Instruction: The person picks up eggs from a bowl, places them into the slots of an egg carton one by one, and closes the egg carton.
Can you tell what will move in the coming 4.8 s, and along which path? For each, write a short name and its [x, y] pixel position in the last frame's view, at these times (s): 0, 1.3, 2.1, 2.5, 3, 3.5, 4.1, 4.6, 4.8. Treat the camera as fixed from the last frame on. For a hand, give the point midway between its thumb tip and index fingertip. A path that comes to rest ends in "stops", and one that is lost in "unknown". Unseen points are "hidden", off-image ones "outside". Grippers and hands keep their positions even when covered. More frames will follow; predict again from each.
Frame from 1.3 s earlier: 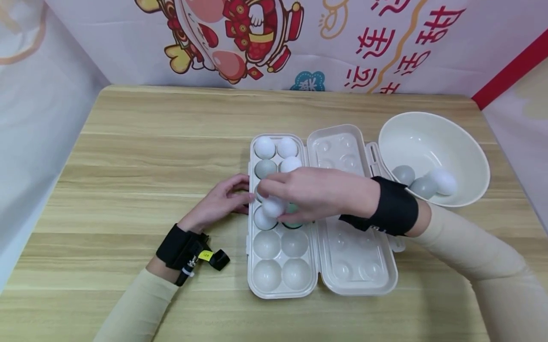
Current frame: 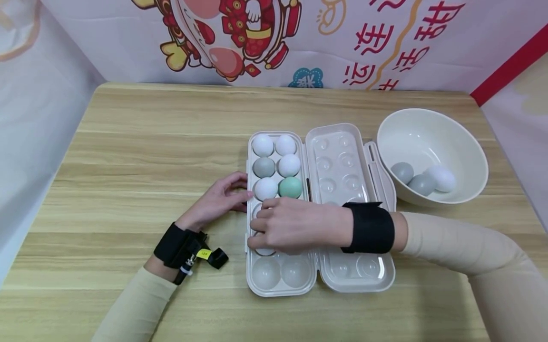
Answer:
right hand: [259, 240] [275, 196] [357, 144] [384, 137] [389, 152] [387, 167] [388, 173] stops

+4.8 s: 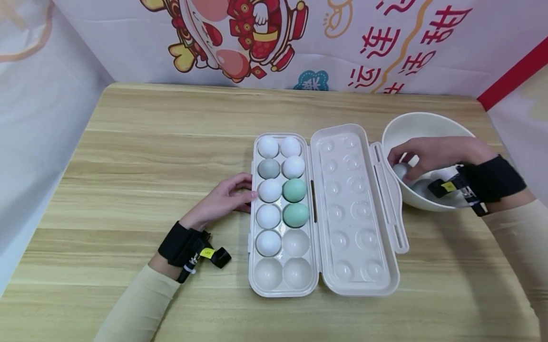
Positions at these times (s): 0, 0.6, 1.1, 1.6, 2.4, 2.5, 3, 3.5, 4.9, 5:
grey egg: [402, 172] [407, 166] [416, 157] [419, 152] [417, 142] [416, 142] [414, 136] [410, 134] [396, 137] [395, 137]
right hand: [390, 177] [396, 168] [404, 160] [407, 156] [405, 147] [405, 146] [402, 142] [398, 139] [387, 147] [386, 148]

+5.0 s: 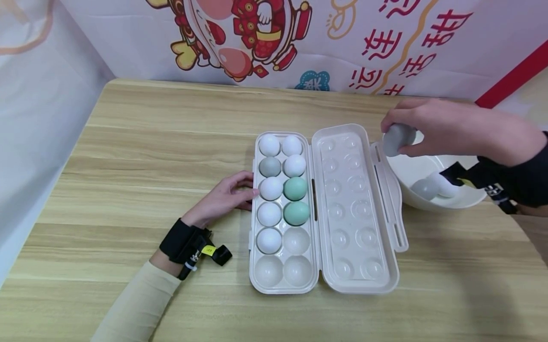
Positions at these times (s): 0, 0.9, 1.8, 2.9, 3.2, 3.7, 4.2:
grey egg: [397, 138] [384, 141] [359, 152] [337, 178] [330, 182] [316, 203] [298, 229]
right hand: [387, 148] [374, 151] [350, 163] [328, 185] [320, 189] [310, 206] [298, 225]

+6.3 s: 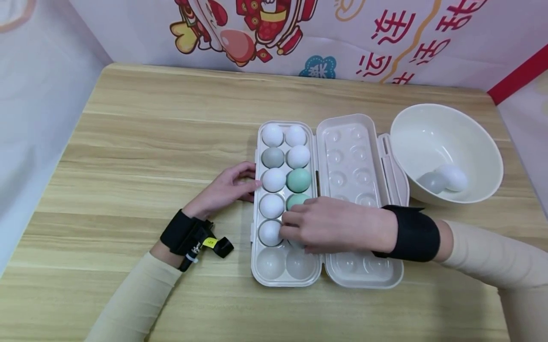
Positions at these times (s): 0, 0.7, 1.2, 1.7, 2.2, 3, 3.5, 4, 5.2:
right hand: [295, 241] [307, 219] [335, 183] [369, 169] [390, 163] [410, 157] [426, 167] [433, 170] [431, 171]

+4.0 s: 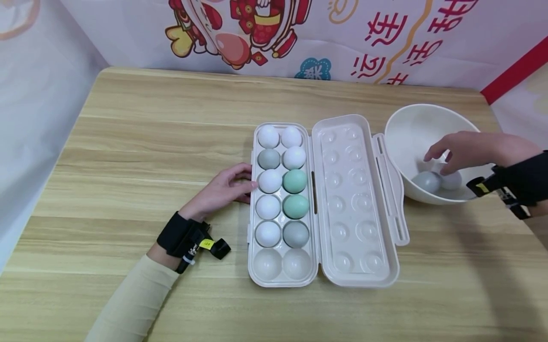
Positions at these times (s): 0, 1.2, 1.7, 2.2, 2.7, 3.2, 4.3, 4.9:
white egg: [448, 178] [442, 167] [439, 159] [431, 152] [422, 149] [412, 148] [359, 156] [339, 168]
right hand: [428, 169] [426, 170] [426, 161] [419, 155] [414, 154] [406, 155] [363, 163] [343, 176]

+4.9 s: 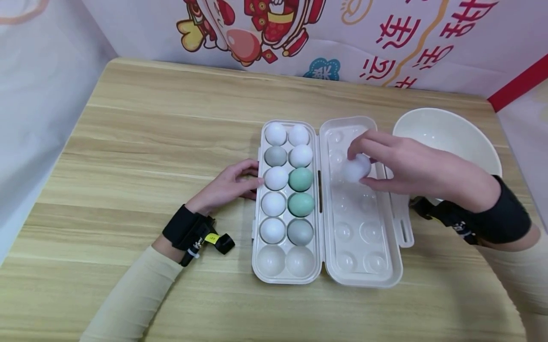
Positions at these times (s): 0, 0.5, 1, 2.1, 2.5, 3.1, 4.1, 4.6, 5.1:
white egg: [356, 168] [346, 176] [326, 190] [278, 237] [272, 257] hidden hidden [276, 262] [276, 262]
left hand: [262, 175] [262, 176] [262, 176] [263, 176] [262, 177] [262, 184] [265, 191] stops
right hand: [352, 177] [340, 183] [321, 198] [275, 240] [273, 256] [270, 263] [270, 266] [289, 249] [325, 208]

